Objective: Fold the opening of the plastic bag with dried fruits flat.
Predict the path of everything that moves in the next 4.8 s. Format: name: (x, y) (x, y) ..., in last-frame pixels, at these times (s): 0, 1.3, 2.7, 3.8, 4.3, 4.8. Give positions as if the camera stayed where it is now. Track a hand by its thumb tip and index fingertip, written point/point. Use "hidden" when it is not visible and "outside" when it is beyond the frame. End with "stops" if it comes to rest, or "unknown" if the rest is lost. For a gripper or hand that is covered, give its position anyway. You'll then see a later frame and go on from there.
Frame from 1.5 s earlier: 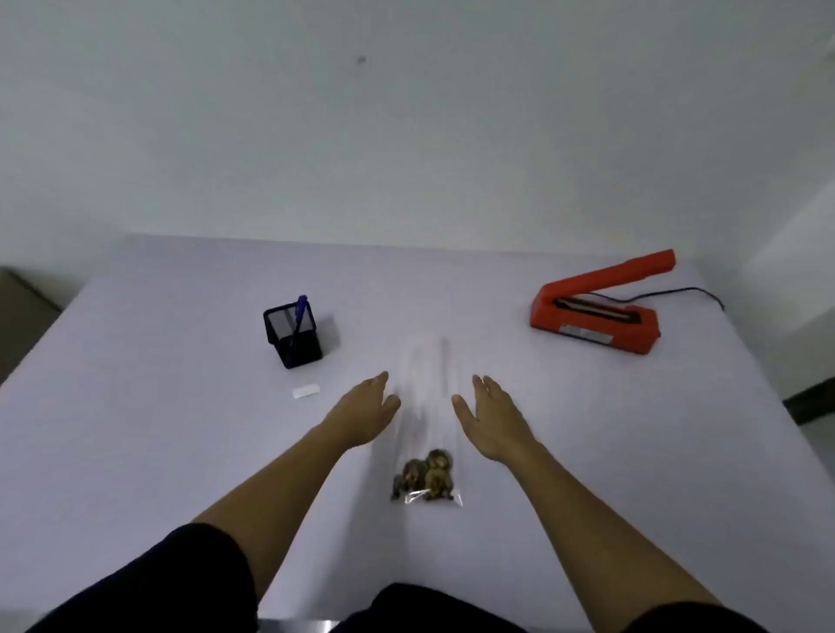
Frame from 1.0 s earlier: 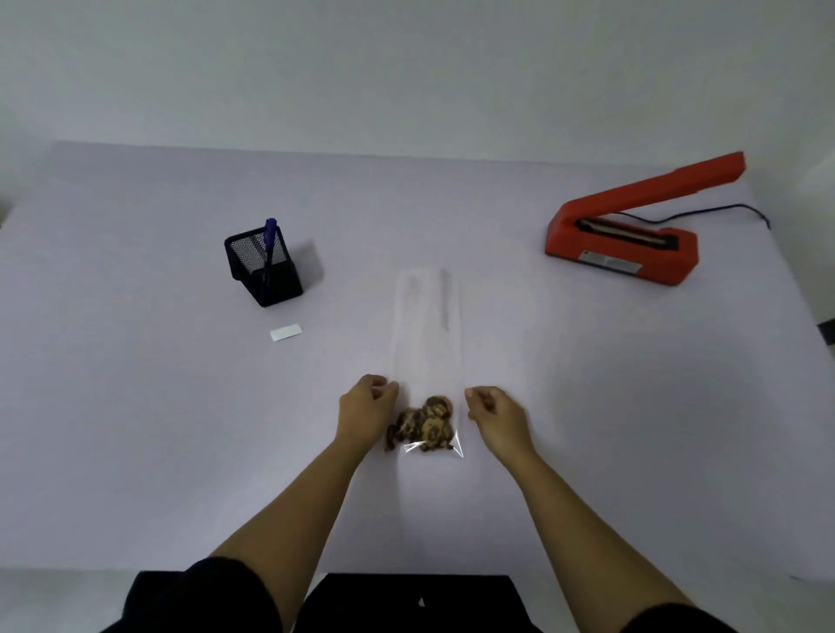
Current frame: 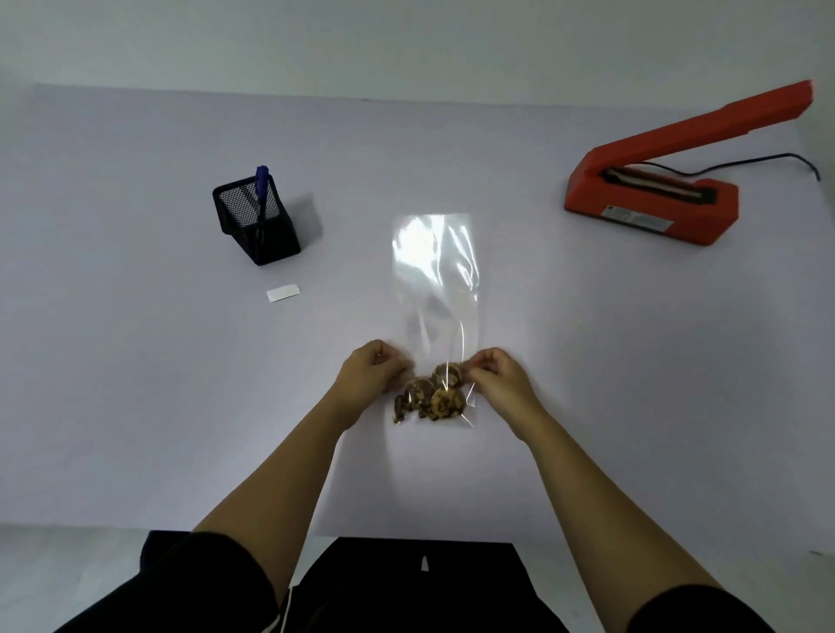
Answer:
clear plastic bag of dried fruit: (436, 329) (438, 343) stops
left hand: (405, 361)/(404, 364) (425, 381)/(425, 370) (419, 349)/(403, 320) (422, 347)/(422, 290) (427, 354)/(433, 314) (423, 311)/(424, 258)
right hand: (465, 368)/(468, 361) (443, 372)/(444, 367) (459, 343)/(474, 315) (446, 340)/(449, 293) (444, 340)/(448, 298) (448, 341)/(460, 258)

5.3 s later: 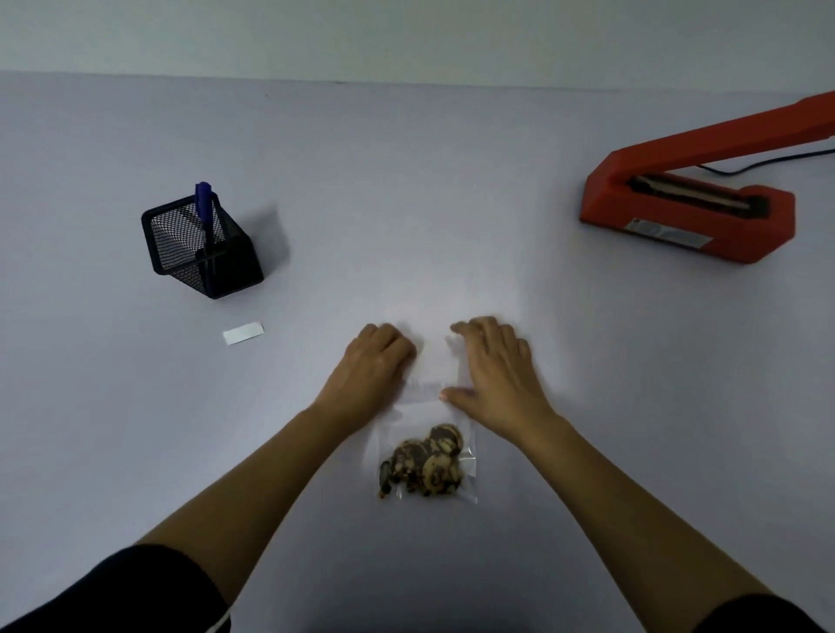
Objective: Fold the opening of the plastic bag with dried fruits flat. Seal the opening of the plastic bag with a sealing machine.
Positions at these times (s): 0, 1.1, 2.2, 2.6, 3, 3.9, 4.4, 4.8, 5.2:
clear plastic bag of dried fruit: (431, 390) (424, 387) (428, 385) (428, 382) (428, 384) (425, 300) stops
red heat sealer: (689, 207) (689, 207) (689, 207) (689, 207) (689, 207) (689, 207) (696, 227) (680, 291) (680, 295)
left hand: (400, 363)/(406, 353) (404, 385)/(411, 367) (423, 365)/(428, 298) (415, 344)/(425, 279) (418, 342)/(423, 257) (622, 223)/(609, 190) (654, 248)/(620, 196) (600, 305)/(593, 249) (487, 310)/(467, 266)
right hand: (442, 388)/(453, 322) (442, 381)/(432, 372) (437, 380)/(453, 292) (449, 340)/(447, 294) (448, 340)/(459, 258) (726, 277)/(796, 252) (733, 298)/(779, 253) (724, 374)/(775, 328) (645, 386)/(656, 374)

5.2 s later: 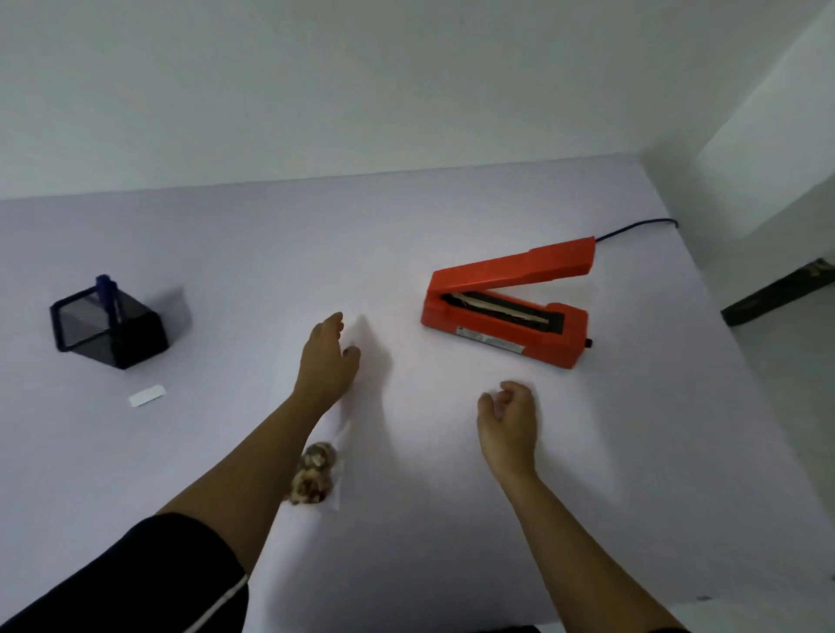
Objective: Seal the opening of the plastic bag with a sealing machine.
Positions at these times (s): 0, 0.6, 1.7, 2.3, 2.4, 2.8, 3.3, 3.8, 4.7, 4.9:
clear plastic bag of dried fruit: (326, 424) (309, 412) (439, 427) (485, 410) (486, 408) (487, 403) stops
left hand: (350, 348)/(335, 315) (284, 392)/(262, 381) (416, 394)/(422, 401) (455, 372)/(461, 380) (456, 370)/(462, 378) (457, 363)/(463, 372) stops
right hand: (485, 395)/(498, 384) (332, 375)/(362, 367) (495, 394)/(487, 395) (534, 379)/(527, 381) (535, 375)/(529, 377) (535, 369)/(530, 372) (536, 362)/(529, 369) (618, 239)/(618, 209) (561, 314)/(573, 280) (559, 314)/(572, 280)

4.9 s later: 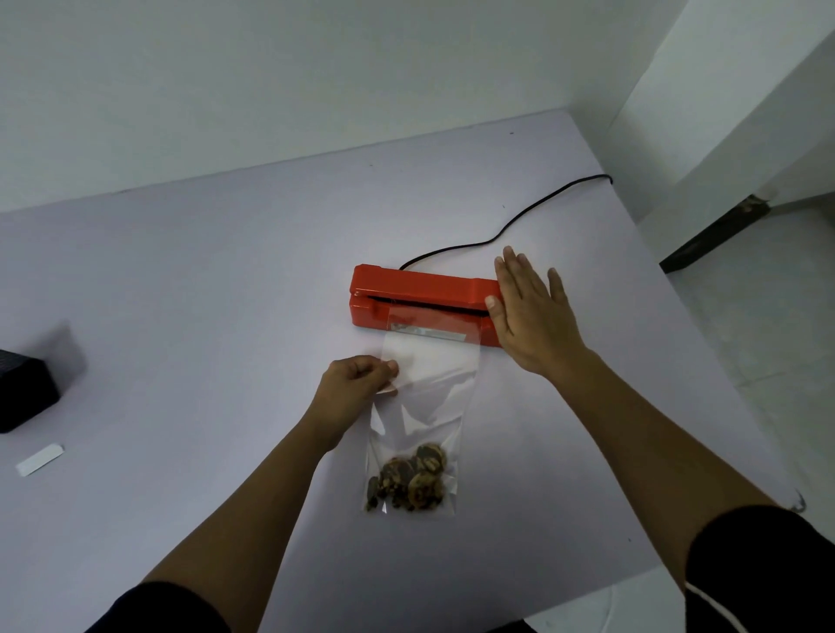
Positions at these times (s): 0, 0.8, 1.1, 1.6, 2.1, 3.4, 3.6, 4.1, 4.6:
clear plastic bag of dried fruit: (423, 403) (424, 407) (425, 407) (425, 407) (424, 407) (424, 405) (425, 405) (439, 390) (448, 383)
left hand: (393, 362)/(400, 373) (395, 369)/(402, 381) (395, 370)/(402, 380) (396, 371)/(403, 387) (397, 370)/(404, 387) (396, 369)/(401, 383) (397, 342)/(404, 357) (398, 309)/(402, 317) (417, 302)/(419, 309)
right hand: (491, 297)/(502, 257) (489, 296)/(502, 255) (489, 296)/(501, 255) (489, 296)/(501, 254) (490, 296)/(500, 255) (387, 178)/(385, 123) (500, 289)/(492, 227) (495, 342)/(508, 275) (494, 340)/(508, 273)

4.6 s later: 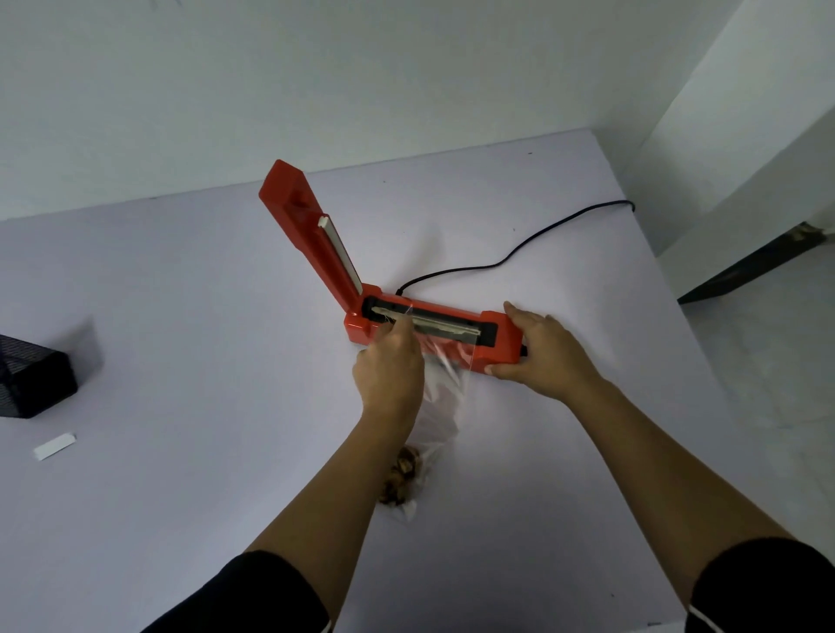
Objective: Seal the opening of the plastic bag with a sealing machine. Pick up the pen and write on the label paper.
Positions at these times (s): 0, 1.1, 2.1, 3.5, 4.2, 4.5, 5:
clear plastic bag of dried fruit: (431, 411) (425, 417) (392, 410) (217, 474) (217, 478) (173, 494) (173, 494)
left hand: (406, 327)/(408, 334) (416, 346)/(416, 334) (356, 349)/(362, 352) (209, 391)/(188, 414) (191, 441)/(194, 440) (45, 429)/(56, 426) outside
right hand: (484, 369)/(505, 301) (481, 370)/(505, 301) (440, 421)/(453, 395) (259, 496)/(281, 445) (273, 466)/(281, 457) (218, 414)/(222, 408) outside

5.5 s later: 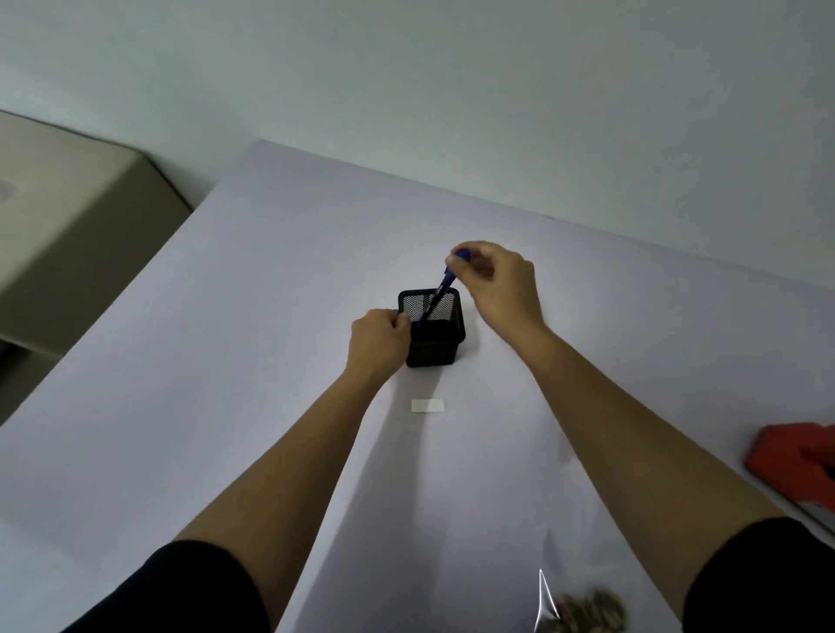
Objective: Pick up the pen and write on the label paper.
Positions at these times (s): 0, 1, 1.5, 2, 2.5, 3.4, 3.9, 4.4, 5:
blue marker pen: (442, 286) (565, 238) (561, 300) (532, 376) (537, 390) (518, 401) (509, 405) (507, 407) (493, 403)
small blue pen cap: hidden (497, 303) (328, 405) hidden hidden (326, 424) stops
left hand: (396, 314)/(398, 339) (480, 318)/(488, 349) (330, 412)/(331, 403) (324, 427)/(325, 426) (380, 425)/(377, 418) (421, 405)/(419, 395) (418, 399)/(422, 391) (415, 403)/(420, 391) (423, 411)/(419, 397)
right hand: (449, 255)/(451, 255) (592, 193)/(551, 243) (535, 275)/(525, 312) (478, 350)/(489, 367) (474, 355)/(491, 373) (460, 372)/(476, 388) (453, 380)/(468, 395) (458, 384)/(473, 398) (449, 386)/(459, 396)

